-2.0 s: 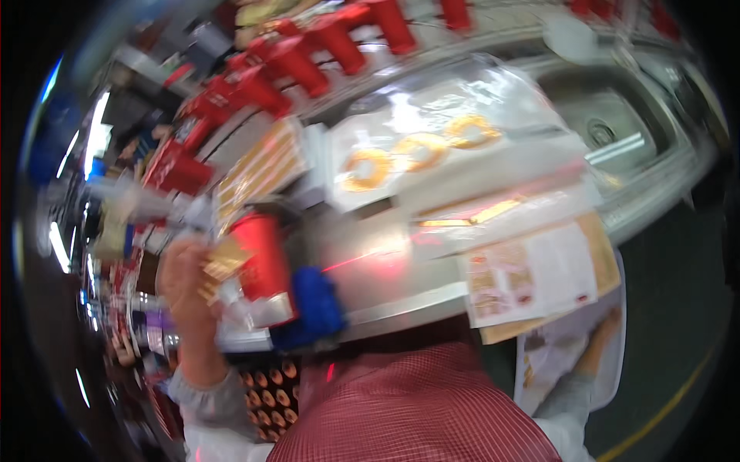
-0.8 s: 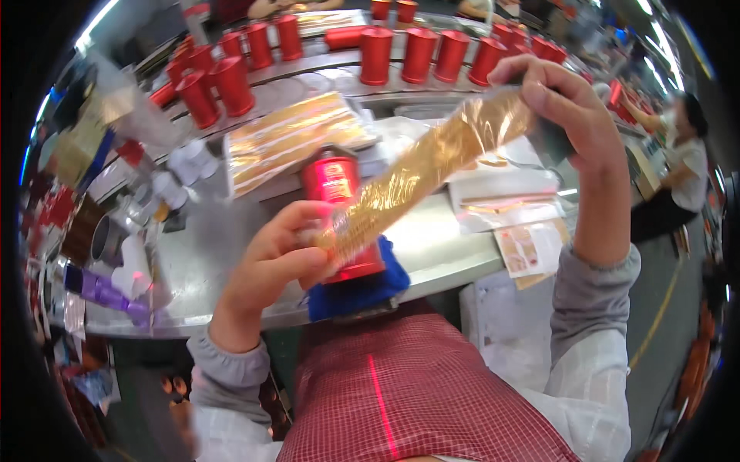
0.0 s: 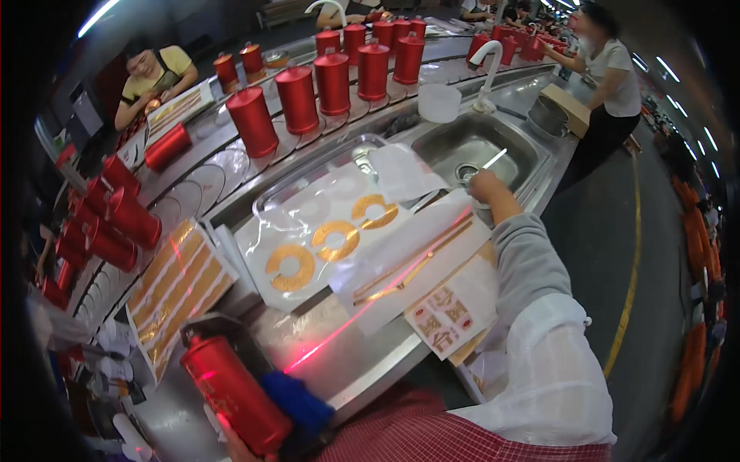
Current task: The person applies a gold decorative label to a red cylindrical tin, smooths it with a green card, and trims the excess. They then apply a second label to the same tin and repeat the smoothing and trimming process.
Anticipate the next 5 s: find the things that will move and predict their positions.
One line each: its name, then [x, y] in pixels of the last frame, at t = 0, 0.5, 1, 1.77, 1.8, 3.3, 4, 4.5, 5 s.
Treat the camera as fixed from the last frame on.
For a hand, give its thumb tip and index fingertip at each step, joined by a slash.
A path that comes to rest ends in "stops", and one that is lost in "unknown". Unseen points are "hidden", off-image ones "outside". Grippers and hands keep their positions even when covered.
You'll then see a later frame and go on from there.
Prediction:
red cylindrical tin: [236, 393] [235, 394] [241, 381] [219, 404] [219, 404] [232, 396] stops
gold label strip: [458, 224] [492, 189] [350, 207] [223, 409] [237, 407] [300, 389] [299, 389] [301, 390] [314, 374]
green card: hidden hidden hidden [180, 314] [226, 314] hidden hidden hidden hidden
left hand: [280, 444]/[214, 415] [276, 443]/[212, 413] [287, 430]/[223, 403] [224, 438]/[229, 425] [228, 437]/[235, 428] [242, 424]/[219, 380] stops
right hand: [469, 190]/[470, 185] [483, 150]/[482, 144] [358, 95]/[388, 75] [200, 351]/[230, 331] [247, 351]/[279, 337] [362, 329]/[377, 329] [358, 334]/[374, 330] [358, 336]/[376, 333] [360, 335]/[380, 340]

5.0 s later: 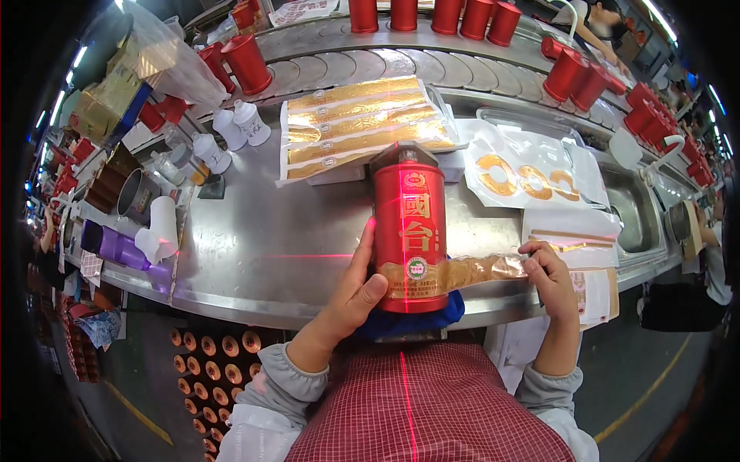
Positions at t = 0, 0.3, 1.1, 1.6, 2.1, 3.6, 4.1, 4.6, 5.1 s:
gold label strip: [453, 274] [452, 274] [451, 274] [450, 274] [456, 272] [451, 274] [444, 273] stops
right hand: [525, 264]/[531, 278] [524, 266]/[530, 274] [520, 267]/[528, 274] [520, 265]/[528, 273] [524, 263]/[533, 274] [519, 257]/[526, 269] [511, 258]/[515, 270] [498, 262]/[500, 270] [499, 262]/[502, 271]

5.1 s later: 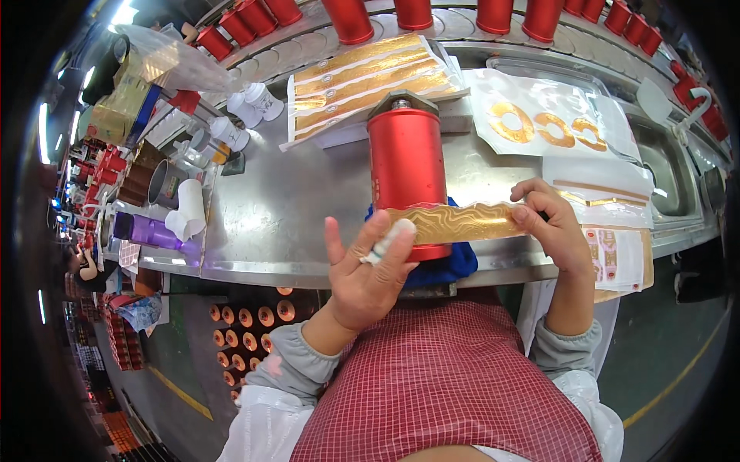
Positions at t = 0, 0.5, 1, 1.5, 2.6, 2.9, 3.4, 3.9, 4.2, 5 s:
gold label strip: [445, 223] [453, 223] [450, 223] [438, 189] [419, 179] [418, 179] [457, 218] [449, 225] [444, 225] [437, 226]
green card: hidden [560, 248] [550, 245] [496, 177] [477, 165] [480, 168] [546, 235] hidden hidden hidden
left hand: [410, 258]/[406, 229] [403, 264]/[392, 233] [404, 260]/[393, 232] [420, 255]/[397, 224] [399, 244]/[393, 218] [397, 242]/[393, 212] [415, 264]/[387, 209] [411, 259]/[395, 211] [413, 256]/[404, 208] [415, 261]/[393, 214]
right hand: [514, 212]/[520, 224] [544, 211]/[556, 228] [537, 205]/[544, 226] [488, 103]/[454, 114] [470, 100]/[441, 106] [471, 103]/[447, 106] [543, 180]/[538, 197] [517, 215]/[523, 227] [508, 214]/[516, 222] [487, 212]/[496, 223]

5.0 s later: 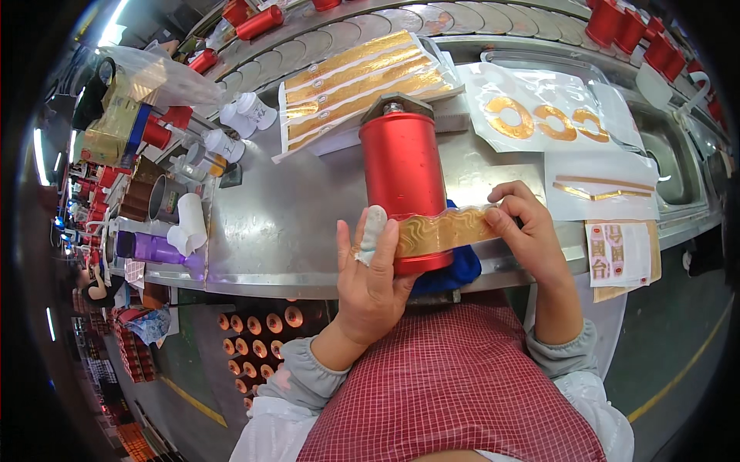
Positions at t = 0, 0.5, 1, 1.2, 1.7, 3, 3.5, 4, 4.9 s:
gold label strip: [437, 232] [441, 231] [436, 237] [437, 239] [439, 240] [438, 232] [416, 235] [410, 237] [417, 237]
left hand: [416, 269]/[391, 223] [420, 271]/[412, 230] [402, 235]/[412, 200] [409, 229]/[423, 210] [411, 228]/[406, 217] [426, 270]/[396, 216] [412, 272]/[376, 217] [403, 270]/[362, 213] [411, 269]/[374, 202]
right hand: [488, 215]/[497, 225] [490, 214]/[498, 226] [507, 261]/[512, 251] [505, 267]/[511, 258] [507, 264]/[515, 256] [487, 224]/[493, 231] [468, 220]/[459, 213] [438, 271]/[446, 197] [438, 269]/[446, 199]

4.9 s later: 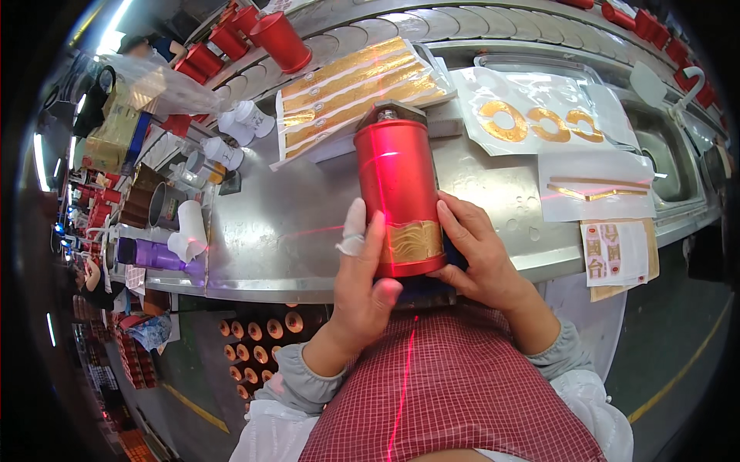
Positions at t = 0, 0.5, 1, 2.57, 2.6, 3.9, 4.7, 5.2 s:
gold label strip: [410, 241] [409, 241] [405, 242] [426, 237] [427, 236] [406, 241] [421, 241] [406, 239]
green card: hidden [481, 240] [456, 246] [486, 263] [486, 263] hidden hidden hidden
left hand: [405, 273]/[368, 208] [394, 248]/[362, 192] [389, 242]/[389, 199] [416, 265]/[383, 215] [416, 265]/[385, 216] [392, 265]/[369, 209] [429, 287]/[412, 236] [406, 246]/[358, 182]
right hand: [433, 272]/[438, 204] [456, 255]/[462, 194] [447, 239]/[434, 218] [465, 234]/[465, 240] [465, 234]/[465, 240] [440, 271]/[437, 223] [438, 270]/[435, 224] unknown

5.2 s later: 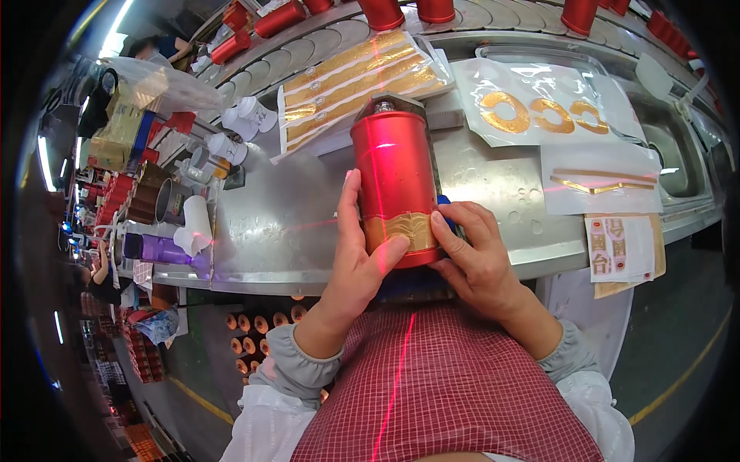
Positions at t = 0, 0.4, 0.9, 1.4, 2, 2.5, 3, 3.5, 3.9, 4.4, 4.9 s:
green card: hidden hidden hidden [480, 231] [418, 261] [423, 284] [438, 167] [449, 200] [441, 227] stops
left hand: [404, 237]/[357, 174] [408, 277]/[382, 228] [421, 272]/[384, 207] [414, 263]/[414, 222] [420, 262]/[369, 198] [414, 261]/[363, 200] [394, 265]/[355, 216] [391, 226]/[365, 181] [396, 226]/[362, 176] [396, 226]/[365, 178] [399, 223]/[368, 177]

